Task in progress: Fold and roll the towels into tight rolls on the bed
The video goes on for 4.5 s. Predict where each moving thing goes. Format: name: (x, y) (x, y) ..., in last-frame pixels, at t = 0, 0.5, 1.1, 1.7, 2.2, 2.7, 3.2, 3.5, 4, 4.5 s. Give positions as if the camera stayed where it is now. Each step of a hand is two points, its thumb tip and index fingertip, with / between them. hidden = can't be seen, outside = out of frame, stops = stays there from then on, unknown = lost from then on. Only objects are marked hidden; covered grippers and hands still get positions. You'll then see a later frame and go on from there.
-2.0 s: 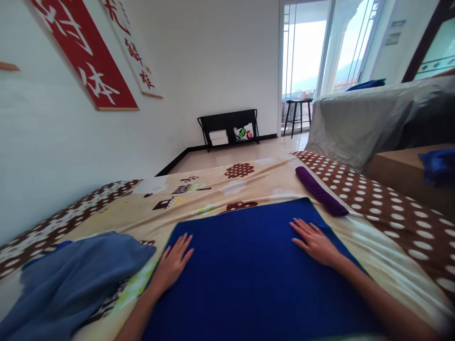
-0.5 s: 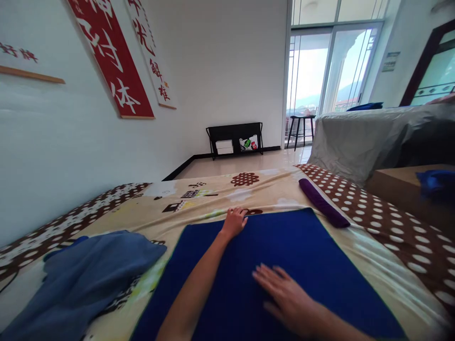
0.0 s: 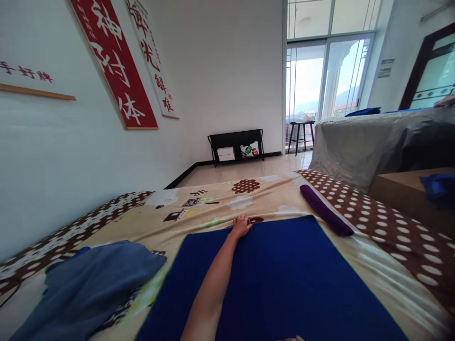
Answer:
dark blue towel with green trim: (263, 279) (270, 276) (264, 210) (256, 198) (257, 204) (251, 181) (251, 212) (248, 188) (263, 284) (263, 288)
left hand: (252, 225)/(250, 220) (246, 205)/(243, 202) (163, 158)/(164, 151) (157, 155)/(151, 151) (164, 166)/(157, 156) unknown

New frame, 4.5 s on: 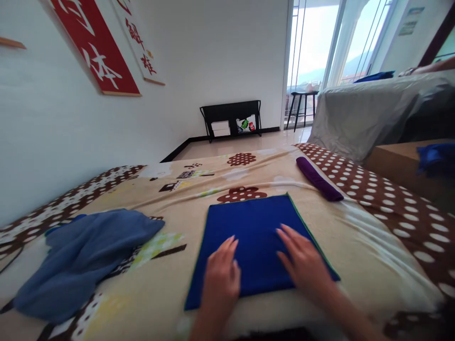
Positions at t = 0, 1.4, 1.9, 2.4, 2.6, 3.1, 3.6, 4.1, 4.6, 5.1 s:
right hand: (287, 257)/(279, 234) (256, 263)/(255, 240) unknown

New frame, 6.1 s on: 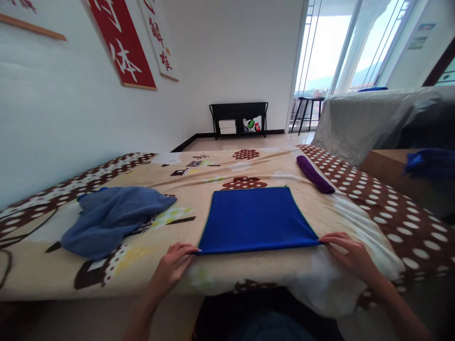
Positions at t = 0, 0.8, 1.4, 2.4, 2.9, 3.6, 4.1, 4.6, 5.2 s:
left hand: (192, 255)/(198, 250) (202, 248)/(205, 247) (210, 252)/(220, 241) (207, 259)/(215, 247) (199, 250)/(203, 245) (193, 258)/(197, 258) (248, 259)/(256, 248) (252, 264)/(258, 247) (232, 258)/(238, 239)
right hand: (328, 245)/(320, 240) (319, 239)/(311, 235) (308, 243)/(309, 236) (304, 256)/(296, 236) (313, 241)/(307, 235) (322, 249)/(320, 253) (274, 254)/(266, 247) (273, 262)/(264, 247) (296, 258)/(290, 239)

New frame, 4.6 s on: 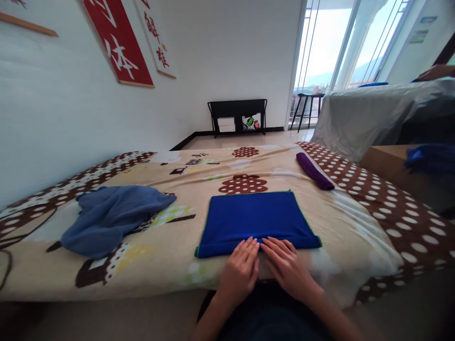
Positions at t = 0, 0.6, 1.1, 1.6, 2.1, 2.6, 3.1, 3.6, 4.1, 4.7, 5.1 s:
dark blue towel with green trim: (256, 223) (256, 222) (256, 221) (256, 221) (255, 216) (254, 215) (255, 215) (255, 213) (254, 214) (254, 220) (254, 223)
left hand: (253, 261)/(258, 244) (233, 255)/(238, 237) (218, 251)/(219, 235) (207, 254)/(216, 245) (248, 239)/(256, 230) (232, 234)/(235, 223) (216, 232)/(217, 222) (209, 243)/(218, 233) (208, 242)/(216, 232) (205, 240)/(212, 237) (232, 238)/(243, 227)
right hand: (273, 259)/(264, 244) (295, 255)/(290, 236) (306, 242)/(305, 227) (315, 246)/(306, 240) (272, 237)/(261, 229) (282, 233)/(277, 225) (301, 227)/(297, 215) (304, 233)/(295, 226) (303, 230)/(295, 224) (306, 232)/(297, 229) (277, 232)/(270, 226)

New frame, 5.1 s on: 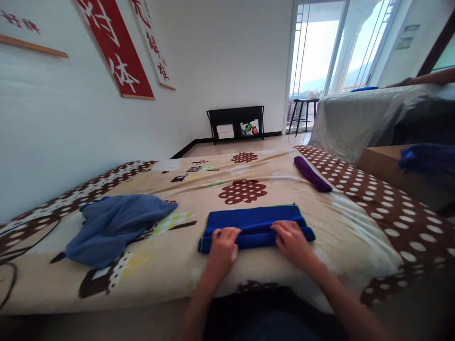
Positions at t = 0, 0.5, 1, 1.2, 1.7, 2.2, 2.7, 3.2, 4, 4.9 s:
dark blue towel with green trim: (255, 227) (254, 227) (257, 228) (255, 227) (254, 228) (254, 230) (253, 230) (252, 230) (253, 221) (253, 214)
left hand: (234, 244)/(243, 232) (230, 239)/(234, 228) (215, 234)/(216, 225) (216, 250)/(222, 239) (212, 241)/(218, 238) (246, 240)/(247, 229) (245, 232)/(244, 222) (209, 252)/(215, 238) (246, 231)/(252, 216) (221, 224)/(225, 215)
right hand: (277, 236)/(270, 230) (284, 236)/(282, 226) (304, 225)/(300, 217) (309, 242)/(300, 231) (306, 231)/(298, 225) (265, 235)/(263, 225) (260, 233)/(258, 221) (299, 234)/(292, 223) (263, 233)/(251, 220) (286, 216)/(278, 208)

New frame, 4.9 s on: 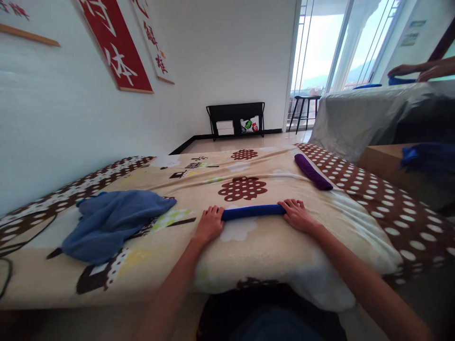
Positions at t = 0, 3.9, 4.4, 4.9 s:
dark blue towel with green trim: (253, 211) (297, 168) stops
gray-blue towel: (114, 221) hidden (246, 183) (257, 209)
right hand: (287, 213)/(278, 205) (311, 193)/(302, 183) unknown

